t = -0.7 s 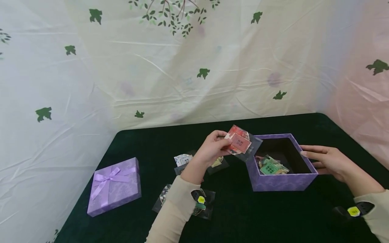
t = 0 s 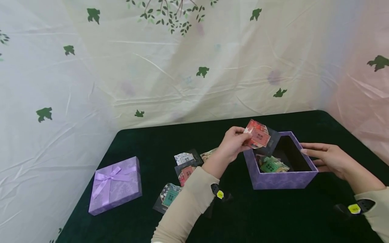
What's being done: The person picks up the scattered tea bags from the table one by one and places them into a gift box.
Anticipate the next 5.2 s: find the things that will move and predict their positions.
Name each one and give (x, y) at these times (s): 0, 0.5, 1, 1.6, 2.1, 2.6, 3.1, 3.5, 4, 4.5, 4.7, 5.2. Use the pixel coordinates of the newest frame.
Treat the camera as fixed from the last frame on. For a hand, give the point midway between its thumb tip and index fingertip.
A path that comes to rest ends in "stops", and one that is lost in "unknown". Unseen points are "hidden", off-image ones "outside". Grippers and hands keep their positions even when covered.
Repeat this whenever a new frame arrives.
red tea bag: (261, 138) (268, 139) (277, 148) (279, 166) stops
left hand: (250, 133) (259, 133) (269, 136) (262, 135) (252, 139) (238, 145) (224, 156) (215, 167) (207, 181) (201, 195) (201, 197) (202, 199)

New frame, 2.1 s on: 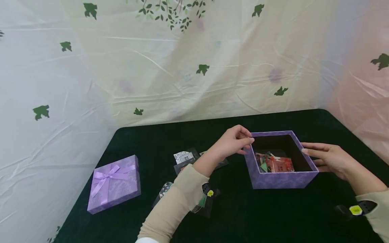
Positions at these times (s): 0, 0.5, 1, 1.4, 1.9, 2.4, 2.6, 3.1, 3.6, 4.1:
green-label tea bag: (203, 205) (203, 205) (203, 205) (203, 205) (203, 205) (203, 205) (203, 205) (196, 201) (197, 203) (191, 201)
left hand: (253, 138) (238, 145) (224, 155) (215, 166) (206, 181) (200, 194) (201, 197) (201, 198) (201, 199) (196, 193)

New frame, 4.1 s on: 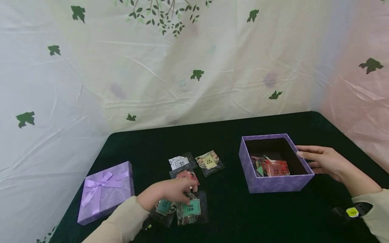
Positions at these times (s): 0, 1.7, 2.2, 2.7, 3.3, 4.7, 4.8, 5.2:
green-label tea bag: (191, 208) (213, 177) (224, 158) (237, 144) (250, 143) (262, 167) stops
left hand: (193, 199) (203, 172) (213, 153) (225, 141) (239, 139) (243, 140) (240, 139) (232, 142)

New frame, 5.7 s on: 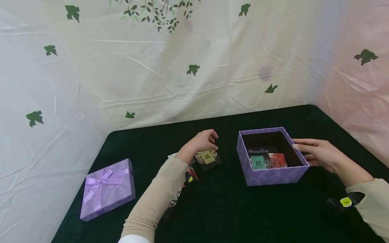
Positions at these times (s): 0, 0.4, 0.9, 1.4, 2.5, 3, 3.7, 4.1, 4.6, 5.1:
yellow-label tea bag: (208, 159) (208, 159) (210, 158) (209, 157) (209, 157) (210, 156) (213, 150) (215, 142) (221, 132) (236, 129)
left hand: (219, 143) (212, 147) (208, 153) (207, 153) (208, 152) (207, 148) (210, 144) (210, 137) (214, 126) (227, 121)

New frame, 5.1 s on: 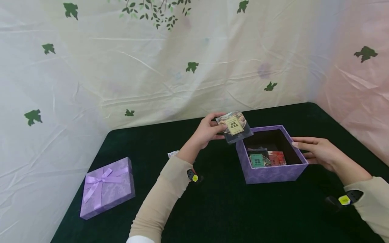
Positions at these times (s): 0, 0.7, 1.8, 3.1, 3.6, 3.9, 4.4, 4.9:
yellow-label tea bag: (235, 127) (252, 130) (269, 154) stops
left hand: (226, 119) (245, 122) (255, 130) (217, 138) (213, 150) (207, 155) (191, 161) (176, 170)

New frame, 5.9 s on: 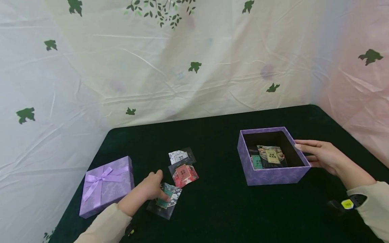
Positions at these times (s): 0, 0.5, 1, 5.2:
teal-label floral tea bag: (165, 200) (165, 200) (163, 203) (239, 145)
left hand: (167, 187) (167, 189) (162, 191) (226, 133)

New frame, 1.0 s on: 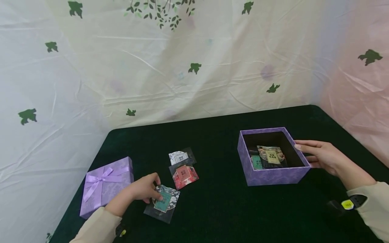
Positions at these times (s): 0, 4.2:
teal-label floral tea bag: (162, 203) (238, 146)
left hand: (162, 191) (225, 133)

